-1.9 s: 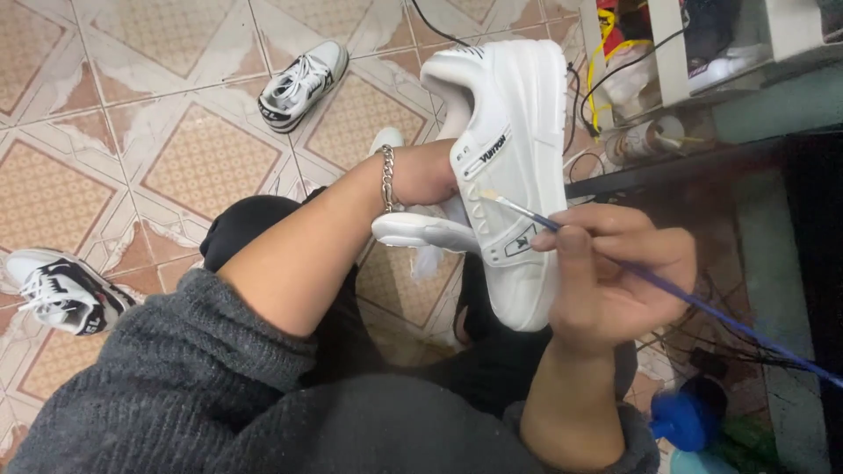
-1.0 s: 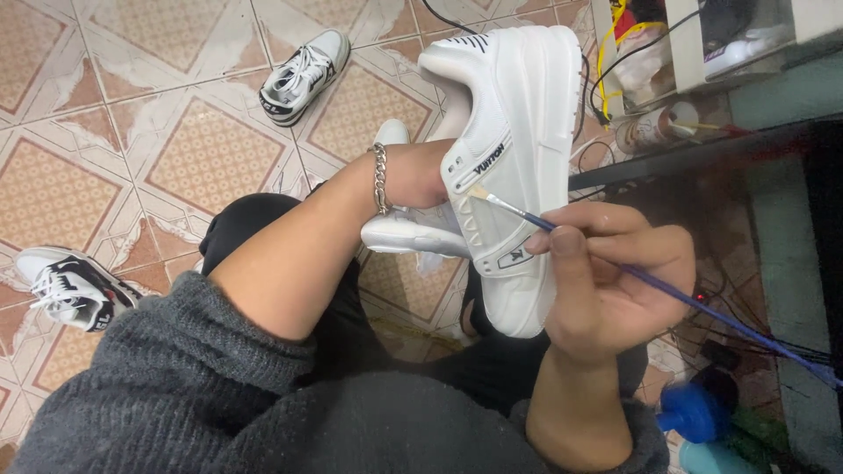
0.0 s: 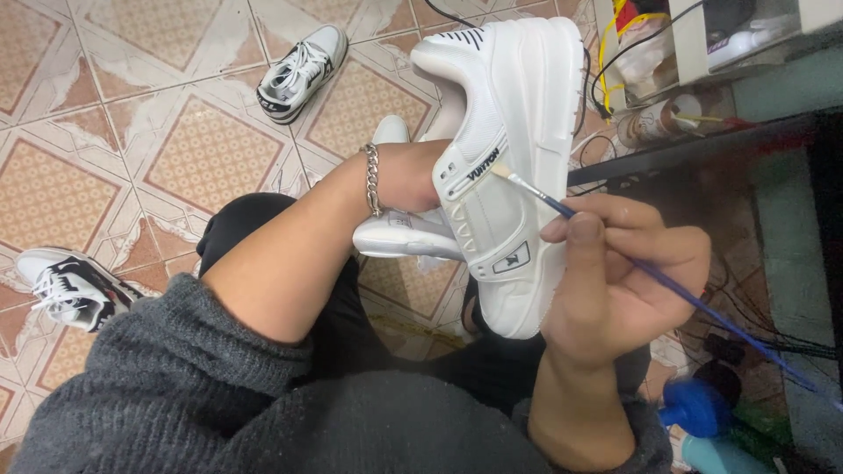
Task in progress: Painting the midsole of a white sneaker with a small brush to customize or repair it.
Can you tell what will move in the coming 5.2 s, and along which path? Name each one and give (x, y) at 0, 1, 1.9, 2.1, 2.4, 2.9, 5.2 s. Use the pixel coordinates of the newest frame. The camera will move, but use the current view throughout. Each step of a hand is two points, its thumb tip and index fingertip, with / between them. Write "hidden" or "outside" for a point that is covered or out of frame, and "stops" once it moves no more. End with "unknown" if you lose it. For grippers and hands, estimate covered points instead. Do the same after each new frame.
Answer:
white sneaker with strap and black lettering: (503, 174) (501, 177) (501, 178) (502, 177) (503, 176) (502, 177) (139, 237)
small blue paintbrush: (661, 278) (663, 284) (663, 289) (667, 289) (675, 292) (666, 287) (639, 142)
left hand: (487, 197)/(499, 199) (492, 207)/(498, 210) (492, 209)/(493, 213) (495, 209)/(495, 213) (495, 209)/(493, 215) (497, 207)/(494, 212) (133, 241)/(159, 227)
right hand: (587, 214)/(625, 247) (588, 215)/(620, 246) (584, 228)/(619, 255) (591, 218)/(632, 247) (599, 217)/(641, 245) (594, 215)/(626, 240) (688, 189)/(667, 211)

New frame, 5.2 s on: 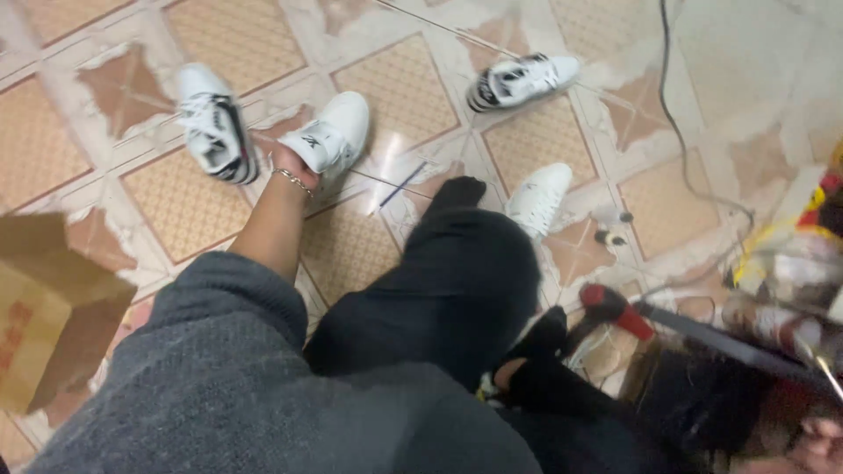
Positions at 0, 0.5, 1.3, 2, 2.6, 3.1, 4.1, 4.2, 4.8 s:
white sneaker with strap and black lettering: (332, 137) (377, 153) stops
black and white sneaker: (522, 82) (522, 82) (518, 86) outside outside (821, 261) (767, 272) (759, 270) (755, 273)
small blue paintbrush: (829, 374) (809, 418) (779, 460) outside outside outside outside outside outside
left hand: (290, 119)/(312, 119) (368, 136)/(357, 133) (476, 125)/(472, 119) (673, 283)/(727, 224) outside (825, 283)/(816, 239) (779, 283)/(768, 239) (772, 278)/(760, 237) (756, 275)/(763, 246)
right hand: outside/(814, 448) (802, 386)/(815, 414) (785, 455)/outside (829, 438)/outside (805, 434)/(828, 452) outside outside outside outside

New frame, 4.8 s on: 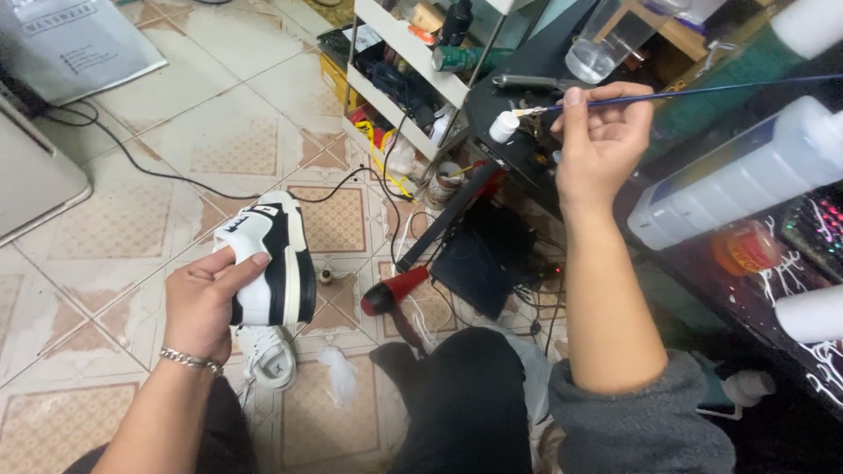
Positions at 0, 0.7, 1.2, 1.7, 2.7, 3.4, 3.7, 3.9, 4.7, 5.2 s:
black and white sneaker: (267, 261) (268, 286) (267, 290) (273, 294) (274, 300) (279, 300) (285, 297) (285, 296) (279, 286) (281, 295)
small blue paintbrush: (659, 96) (455, 258) (399, 289) (396, 290) (393, 304) (394, 322) (393, 332) (395, 335) (395, 326) (393, 324)
left hand: (268, 261)/(259, 243) (283, 259)/(234, 284) (285, 257)/(232, 267) (286, 258)/(257, 270) (290, 261)/(254, 274) (291, 255)/(257, 277) (293, 256)/(264, 276) (294, 253)/(265, 276) (269, 243)/(235, 257) (267, 247)/(258, 233)
right hand: (577, 90)/(599, 98) (404, 248)/(428, 253) (334, 289)/(362, 293) (329, 290)/(355, 295) (322, 302)/(349, 308) (320, 314)/(347, 319) (317, 323)/(344, 327) (318, 325)/(346, 329) (325, 315)/(353, 319) (324, 312)/(352, 317)

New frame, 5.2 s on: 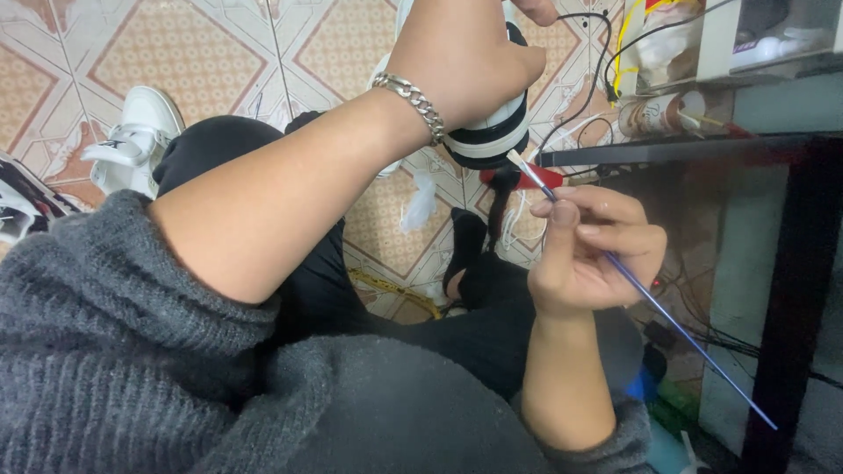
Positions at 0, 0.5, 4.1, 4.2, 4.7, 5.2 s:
black and white sneaker: (493, 118) (495, 125) (490, 135) (490, 135) (486, 129) (487, 127)
small blue paintbrush: (641, 290) (633, 288) (629, 300) (626, 300) (642, 303) (627, 306)
left hand: (530, 50)/(540, 23) (531, 57)/(536, 30) (532, 66)/(536, 44) (531, 68)/(537, 44) (527, 65)/(533, 44) (526, 63)/(532, 43)
right hand: (564, 200)/(591, 234) (556, 196)/(580, 230) (543, 205)/(573, 239) (543, 203)/(573, 238) (558, 203)/(582, 238) (541, 209)/(568, 239)

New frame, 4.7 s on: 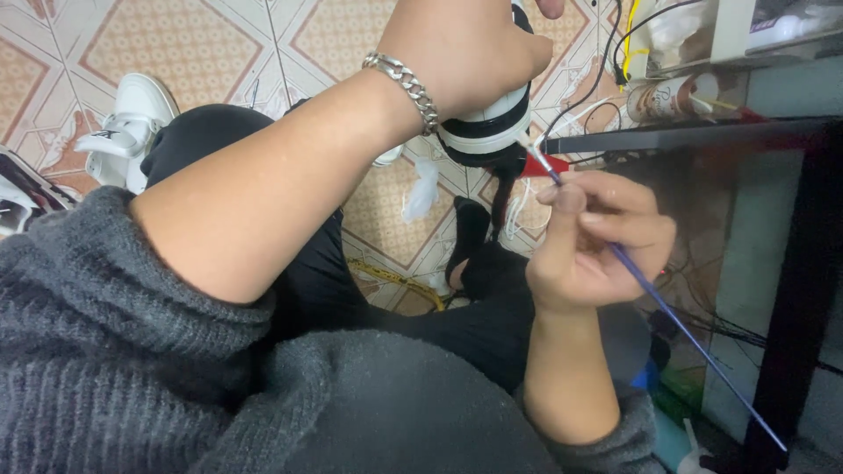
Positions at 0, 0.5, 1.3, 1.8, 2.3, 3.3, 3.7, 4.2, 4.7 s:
small blue paintbrush: (655, 294) (639, 296) (676, 289) (651, 301) (655, 296) (663, 289) (668, 289) stops
left hand: (535, 41)/(542, 17) (534, 39)/(541, 17) (544, 43)/(552, 21) (542, 54)/(551, 27) (541, 60)/(551, 30) (543, 59)/(557, 33) (545, 63)/(556, 36) (543, 70)/(560, 39) (544, 73)/(559, 41)
right hand: (567, 188)/(592, 225) (549, 195)/(577, 226) (598, 187)/(619, 226) (563, 198)/(593, 232) (571, 191)/(598, 228) (578, 189)/(605, 226) stops

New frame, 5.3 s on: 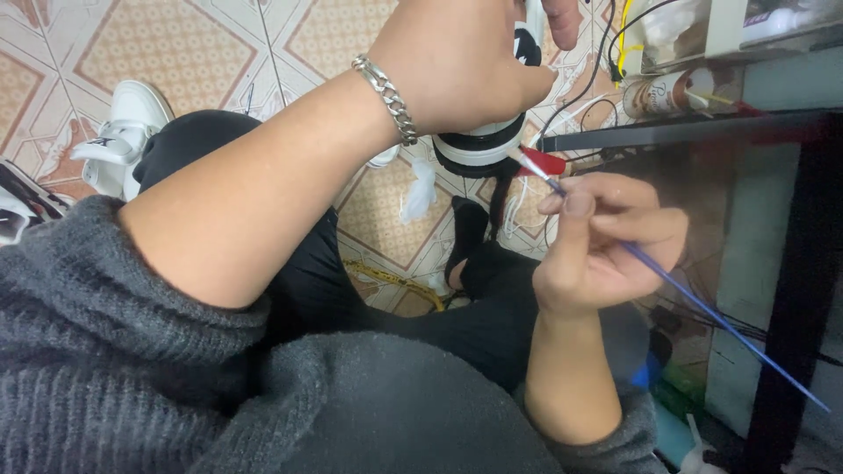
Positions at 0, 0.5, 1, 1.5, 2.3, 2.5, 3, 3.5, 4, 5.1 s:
black and white sneaker: (487, 128) (486, 130) (486, 130) (486, 123) (486, 108) (486, 105) (485, 96) (486, 95) (505, 93) (522, 92)
small blue paintbrush: (669, 279) (668, 274) (680, 269) (671, 276) (676, 282) (685, 274) (686, 280) (663, 304) (693, 267) (703, 263)
left hand: (536, 73)/(554, 42) (539, 76)/(553, 46) (541, 80)/(554, 50) (539, 75)/(553, 46) (542, 64)/(546, 37) (542, 65)/(545, 35) (543, 62)/(546, 29) (543, 60)/(542, 33) (560, 70)/(557, 41) (562, 80)/(551, 51)
right hand: (583, 189)/(610, 227) (582, 188)/(610, 222) (600, 180)/(623, 219) (587, 198)/(616, 231) (594, 199)/(621, 232) (605, 185)/(629, 224) (599, 196)/(626, 231) (567, 210)/(595, 244) (610, 192)/(634, 226) (619, 188)/(639, 221)

